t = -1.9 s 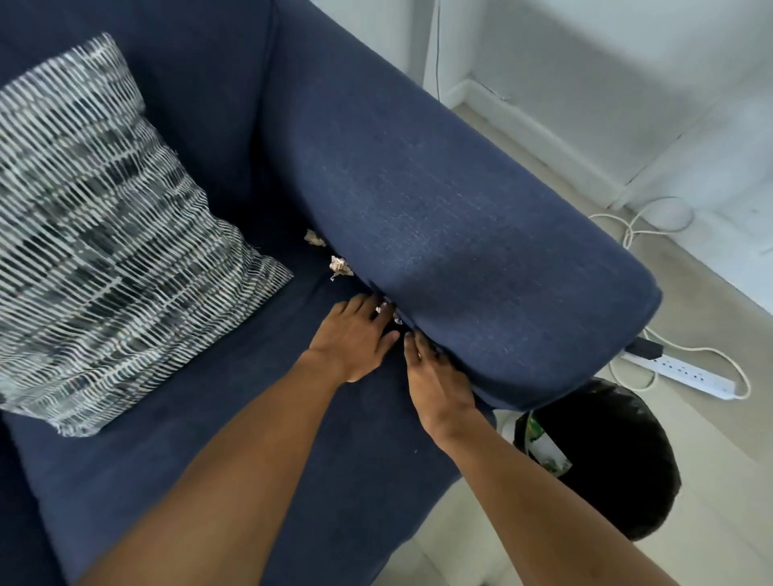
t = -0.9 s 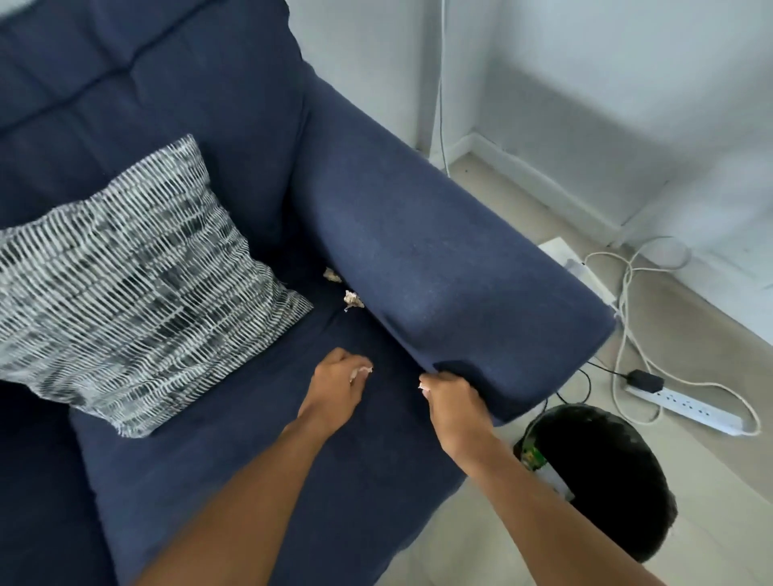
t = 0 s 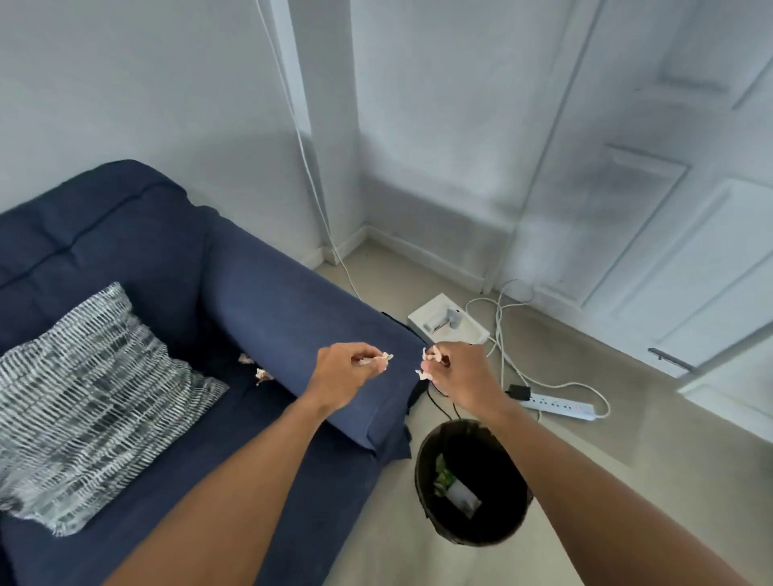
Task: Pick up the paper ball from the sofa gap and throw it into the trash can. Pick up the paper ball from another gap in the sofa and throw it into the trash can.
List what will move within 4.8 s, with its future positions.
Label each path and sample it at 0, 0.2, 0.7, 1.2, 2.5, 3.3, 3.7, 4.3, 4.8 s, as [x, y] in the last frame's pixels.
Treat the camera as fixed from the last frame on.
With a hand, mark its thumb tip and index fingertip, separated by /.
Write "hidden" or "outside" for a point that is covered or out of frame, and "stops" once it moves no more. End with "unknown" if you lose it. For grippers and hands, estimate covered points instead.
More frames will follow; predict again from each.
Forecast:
crumpled paper ball: [377, 359] [422, 364] [481, 405] [463, 431] hidden hidden hidden hidden hidden
crumpled paper ball: [430, 358] [472, 367] [530, 420] [509, 448] hidden hidden hidden hidden hidden
left hand: [385, 362]/[386, 361] [426, 367]/[426, 365] [487, 410]/[486, 404] [466, 439]/[465, 432] [488, 422]/[471, 396] [345, 329]/[328, 297] [207, 341]/[192, 312] [173, 358]/[169, 339] [231, 358]/[228, 345]
right hand: [422, 364]/[428, 366] [465, 373]/[475, 381] [524, 423]/[532, 434] [502, 449]/[511, 454] [505, 425]/[516, 418] [387, 318]/[404, 297] [260, 319]/[287, 291] [208, 356]/[232, 334] [241, 382]/[247, 362]

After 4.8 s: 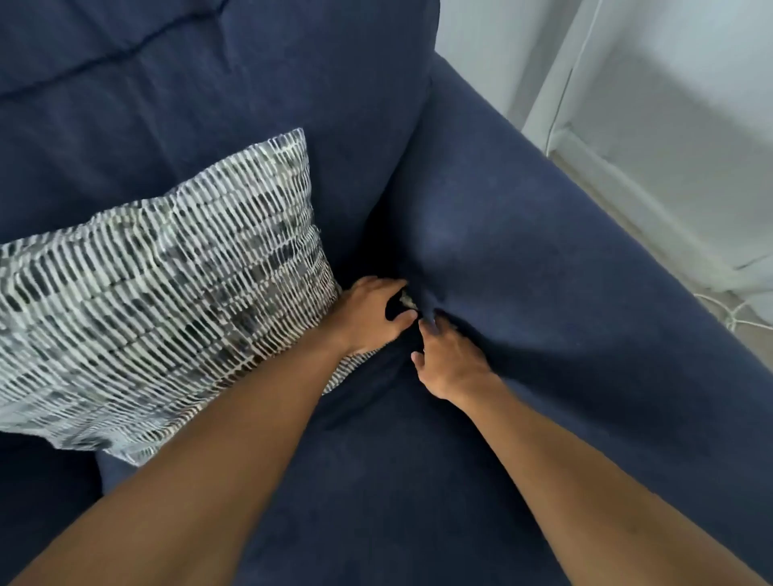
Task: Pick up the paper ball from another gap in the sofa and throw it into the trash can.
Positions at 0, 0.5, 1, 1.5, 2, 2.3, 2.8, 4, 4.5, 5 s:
crumpled paper ball: [407, 300] [409, 305] [400, 305] [416, 269] [653, 273] outside outside outside outside hidden
crumpled paper ball: [429, 339] [426, 339] [422, 338] [474, 312] outside outside outside outside hidden hidden
left hand: [413, 312]/[404, 281] [416, 308]/[409, 301] [401, 310]/[401, 308] [428, 274]/[421, 275] [662, 287]/[658, 296] outside outside outside outside outside
right hand: [415, 351]/[424, 318] [433, 331]/[426, 325] [437, 341]/[430, 340] [480, 308]/[478, 308] outside outside outside outside outside outside

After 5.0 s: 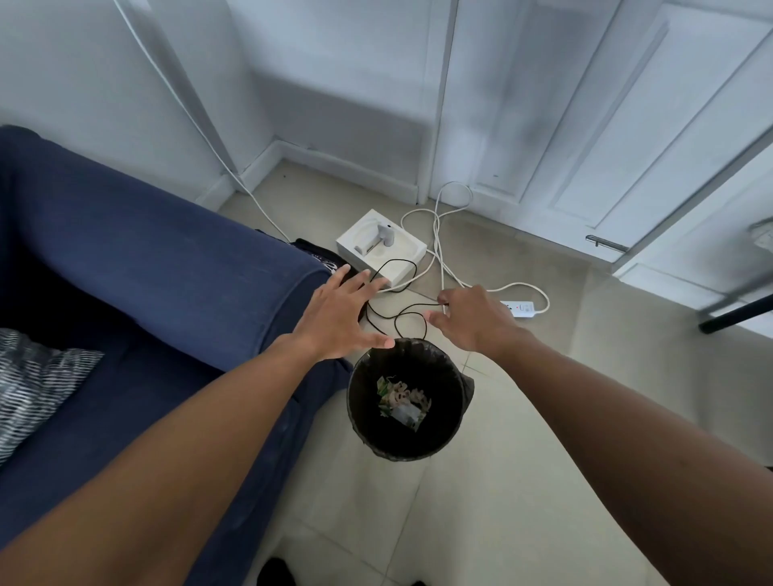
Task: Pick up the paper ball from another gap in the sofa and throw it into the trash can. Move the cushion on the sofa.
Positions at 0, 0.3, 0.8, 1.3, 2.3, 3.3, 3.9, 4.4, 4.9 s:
black and white patterned cushion: [34, 384] [34, 384] [34, 384] [34, 384] [34, 384] outside outside [24, 462] [104, 479]
left hand: [393, 341]/[382, 276] [366, 304]/[350, 258] [173, 254]/[153, 199] outside outside outside outside outside outside
right hand: [427, 308]/[440, 303] [399, 297]/[422, 270] [244, 238]/[286, 183] outside outside outside outside outside outside/[75, 383]

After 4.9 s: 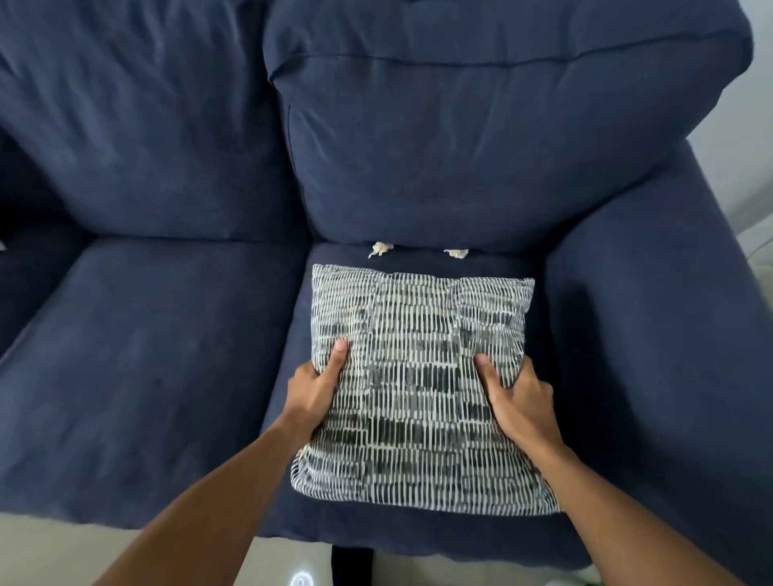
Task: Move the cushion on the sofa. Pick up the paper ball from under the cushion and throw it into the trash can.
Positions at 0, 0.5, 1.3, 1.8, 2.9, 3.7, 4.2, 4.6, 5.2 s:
black and white patterned cushion: [419, 387] [420, 403] stops
crumpled paper ball: [380, 249] [380, 249] [380, 249] [380, 249] [380, 249] [385, 248] [374, 246] [381, 230] [571, 247]
crumpled paper ball: [457, 253] [457, 253] [457, 253] [457, 253] [457, 253] [462, 252] [472, 251] [503, 258] [735, 324]
left hand: [342, 340]/[341, 370] [345, 362]/[324, 381] [349, 326]/[332, 322] [364, 238]/[338, 229] [391, 244]/[373, 241] [390, 245]/[380, 245] [377, 246]/[373, 252] [383, 230]/[371, 242] [571, 252]/[553, 259]
right hand: [480, 356]/[520, 354] [478, 378]/[506, 383] [487, 339]/[519, 328] [481, 249]/[520, 237] [448, 257]/[474, 256] [449, 247]/[457, 252] [467, 252]/[472, 267] [497, 258]/[510, 277] [736, 315]/[735, 344]

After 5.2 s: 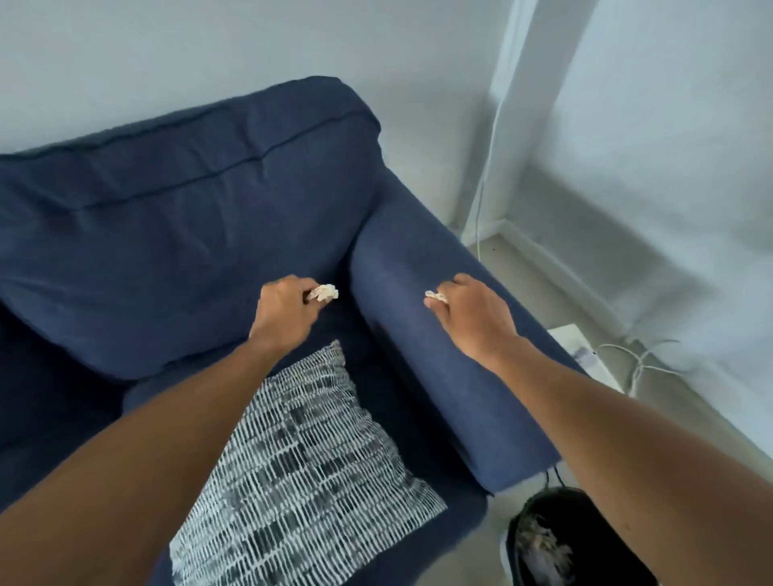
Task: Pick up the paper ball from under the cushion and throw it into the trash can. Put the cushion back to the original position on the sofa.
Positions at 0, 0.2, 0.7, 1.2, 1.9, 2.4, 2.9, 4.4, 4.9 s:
crumpled paper ball: [324, 292] [410, 297] [615, 365] [719, 479] [679, 526] [665, 521] hidden hidden hidden
crumpled paper ball: [436, 296] [525, 319] [757, 442] outside outside hidden hidden hidden hidden
left hand: [326, 296]/[317, 307] [412, 302]/[398, 316] [610, 368]/[593, 379] [718, 481]/[702, 477] [670, 522]/[667, 522] [662, 520]/[653, 515] [698, 567]/[658, 481] [259, 390]/[222, 346] [183, 470]/[141, 439]
right hand: [432, 291]/[447, 307] [520, 314]/[532, 327] [751, 431]/[746, 434] outside outside [740, 585]/[742, 581] [741, 582]/[744, 568] [355, 380]/[374, 325] [294, 412]/[314, 357]

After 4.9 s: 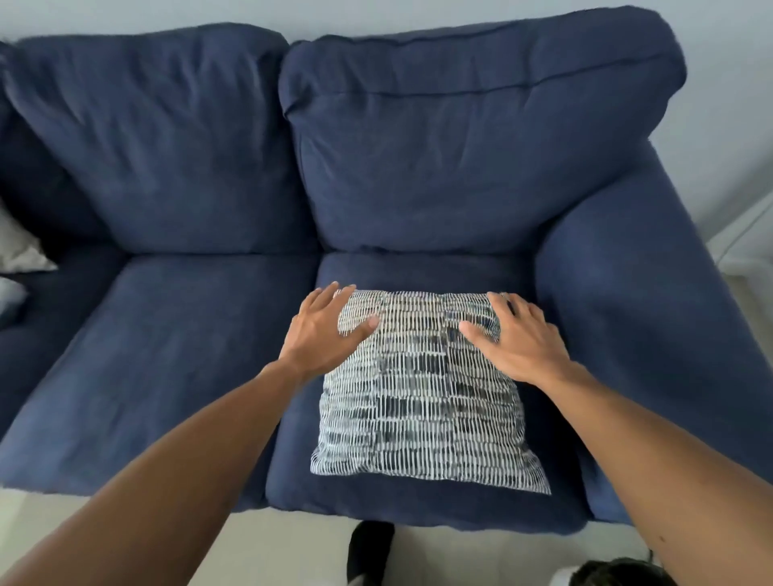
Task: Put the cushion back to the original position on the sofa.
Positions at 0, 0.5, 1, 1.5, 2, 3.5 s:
black and white patterned cushion: [420, 384] [420, 384] [419, 384] [418, 367] [416, 277] [419, 225]
left hand: [374, 318]/[350, 284] [385, 348]/[353, 324] [374, 342]/[336, 330] [371, 314]/[334, 302] [358, 234]/[321, 217] [367, 219]/[331, 203]
right hand: [465, 325]/[493, 291] [472, 350]/[509, 341] [471, 349]/[506, 356] [472, 323]/[497, 340] [474, 241]/[498, 259] [470, 223]/[500, 218]

